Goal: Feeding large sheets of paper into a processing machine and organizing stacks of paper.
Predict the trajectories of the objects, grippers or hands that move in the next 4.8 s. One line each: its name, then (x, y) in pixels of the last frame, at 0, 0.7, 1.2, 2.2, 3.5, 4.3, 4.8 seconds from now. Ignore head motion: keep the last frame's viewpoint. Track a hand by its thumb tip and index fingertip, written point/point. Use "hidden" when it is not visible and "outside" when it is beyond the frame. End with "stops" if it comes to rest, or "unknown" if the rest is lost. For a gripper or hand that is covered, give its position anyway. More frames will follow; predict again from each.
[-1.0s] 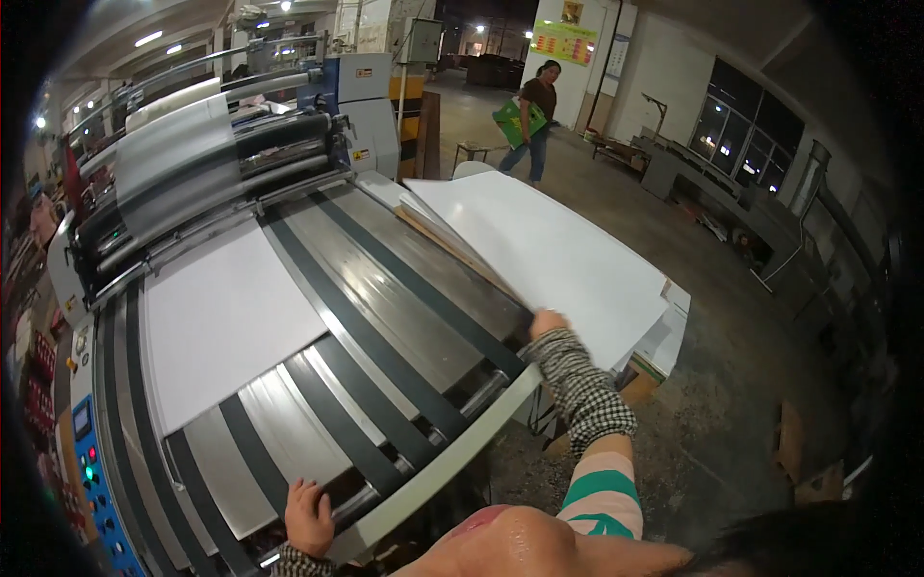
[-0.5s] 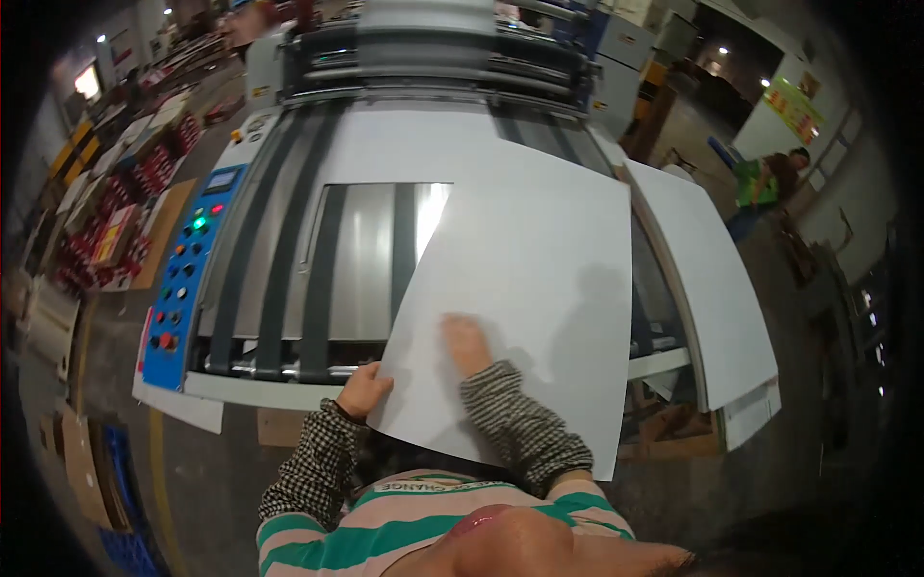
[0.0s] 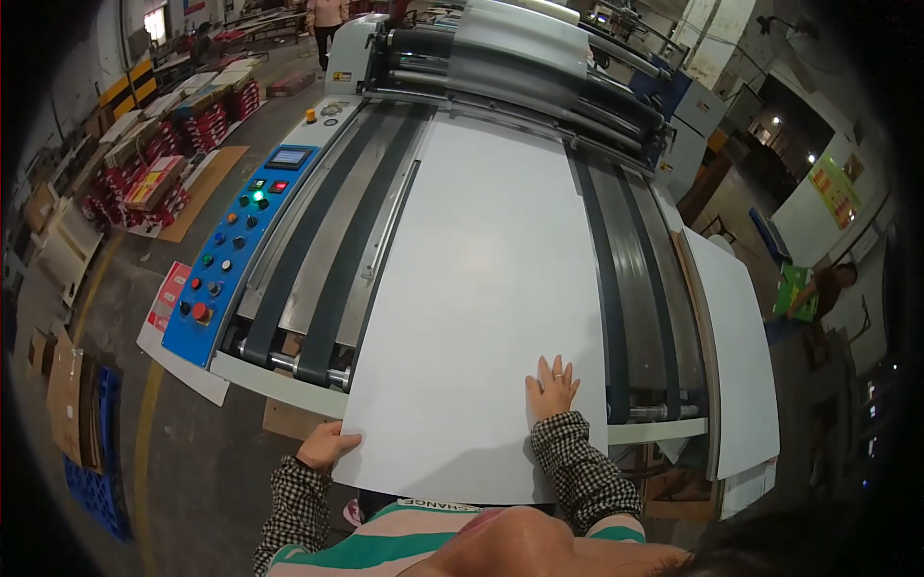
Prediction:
large white paper sheet: (479, 296) (553, 218) (610, 218) (610, 218) (610, 218) hidden hidden
large white paper sheet: (736, 346) (736, 346) (736, 347) (609, 373) (480, 262) (587, 245) (587, 245)
large white paper sheet: hidden hidden hidden (742, 355) (742, 355) (744, 364) (645, 377)
left hand: (359, 437)/(364, 430) (352, 351)/(352, 351) (406, 364)/(401, 363) (419, 412)/(424, 400) (335, 374)/(334, 373) (477, 357)/(474, 355) (487, 408)/(490, 389)

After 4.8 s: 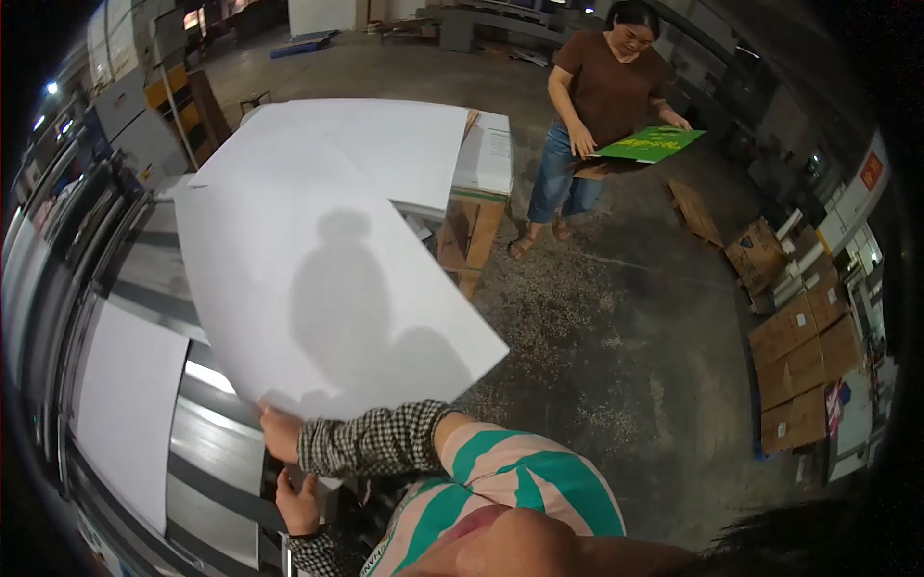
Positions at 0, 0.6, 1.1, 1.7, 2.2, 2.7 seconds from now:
large white paper sheet: (318, 281) (241, 436) (195, 472) (181, 430) (149, 439) (149, 439)
large white paper sheet: (372, 144) (372, 144) (372, 144) (372, 144) (355, 133) (336, 159)
left hand: (305, 478)/(290, 467) (311, 553)/(306, 543) outside/(329, 574) outside outside outside
right hand: (283, 441)/(279, 428) (302, 396)/(293, 370) (291, 427)/(277, 403) (237, 414)/(228, 395) (422, 182)/(438, 175) (393, 222)/(393, 216)

